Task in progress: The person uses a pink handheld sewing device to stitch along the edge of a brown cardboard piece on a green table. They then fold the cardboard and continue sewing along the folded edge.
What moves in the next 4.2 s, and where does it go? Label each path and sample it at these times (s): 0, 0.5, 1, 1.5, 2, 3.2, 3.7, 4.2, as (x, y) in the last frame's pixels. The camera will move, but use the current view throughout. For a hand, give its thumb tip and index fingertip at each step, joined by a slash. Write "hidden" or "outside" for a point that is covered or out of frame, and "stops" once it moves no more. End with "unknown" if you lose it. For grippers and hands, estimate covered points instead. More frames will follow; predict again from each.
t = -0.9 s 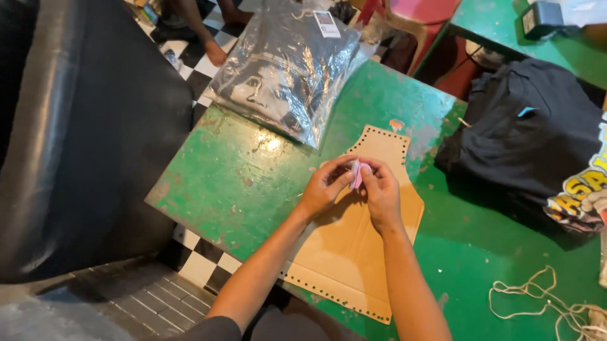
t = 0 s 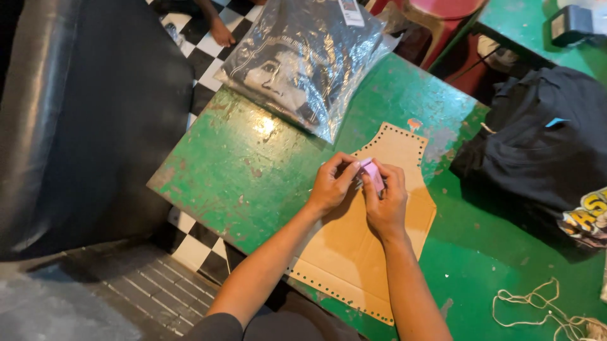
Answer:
pink handheld hole punch: (372, 175) (379, 175) (388, 169) (409, 174) (400, 177) (425, 185) (407, 174) (429, 179)
small clear plastic punch tray: (361, 170) (365, 169) (364, 166) (364, 163) (360, 160) stops
left hand: (357, 163)/(360, 164) (356, 161)/(358, 163) (354, 155)/(357, 159) (353, 154)/(355, 157) (349, 151)/(352, 155) stops
right hand: (365, 176)/(375, 164) (377, 174)/(381, 162) (396, 169)/(395, 158) (417, 176)/(417, 166) (404, 184)/(403, 170) (440, 188)/(424, 164) (400, 172)/(407, 164) (448, 171)/(432, 159)

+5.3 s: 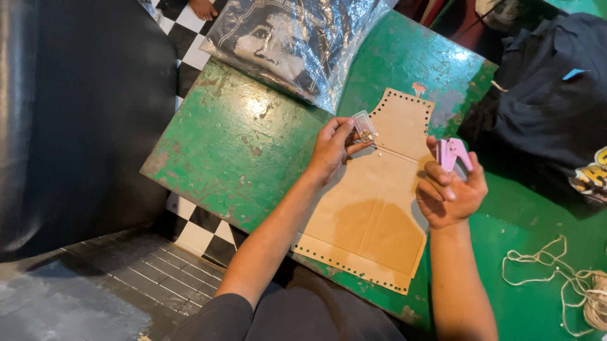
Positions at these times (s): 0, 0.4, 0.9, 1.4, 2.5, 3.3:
pink handheld hole punch: (453, 154) (454, 154) (434, 153) (442, 151) hidden (424, 153)
right hand: (475, 155)/(428, 136) (477, 151)/(428, 135) (454, 151)/(417, 137) (467, 141)/(418, 139) (403, 157)/(404, 162) (376, 160)/(371, 154)

